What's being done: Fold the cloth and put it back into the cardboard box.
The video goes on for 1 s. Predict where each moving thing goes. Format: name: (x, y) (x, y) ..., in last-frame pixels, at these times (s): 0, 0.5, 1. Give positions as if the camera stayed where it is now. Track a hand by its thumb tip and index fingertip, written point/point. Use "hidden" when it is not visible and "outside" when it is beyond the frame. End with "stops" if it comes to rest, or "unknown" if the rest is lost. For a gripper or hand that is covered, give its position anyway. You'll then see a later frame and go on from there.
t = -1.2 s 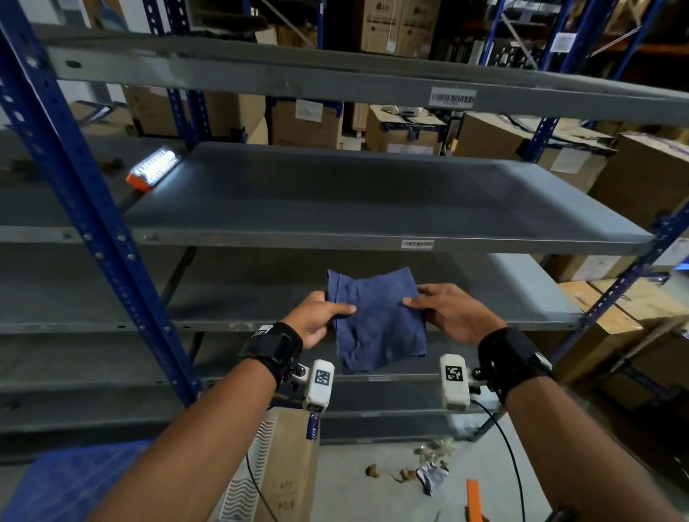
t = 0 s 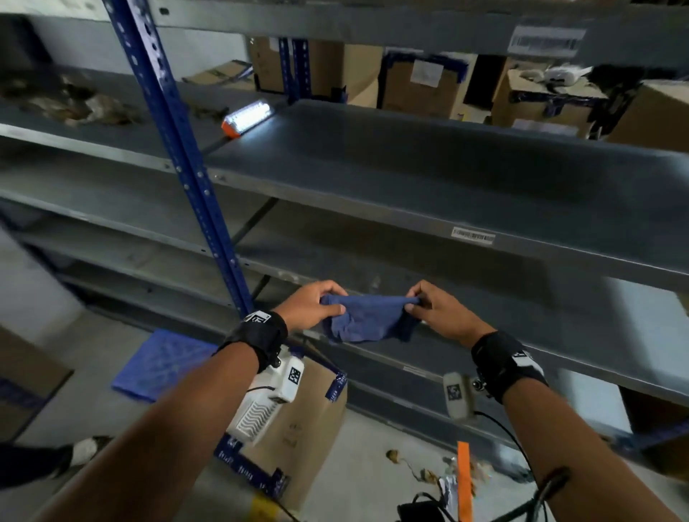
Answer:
blue cloth: (370, 316) (304, 363) (265, 399)
left hand: (343, 309)/(346, 300) (271, 364)/(276, 361) (251, 434)/(251, 414)
right hand: (408, 307)/(410, 304) (337, 339)/(328, 343) (288, 386)/(271, 373)

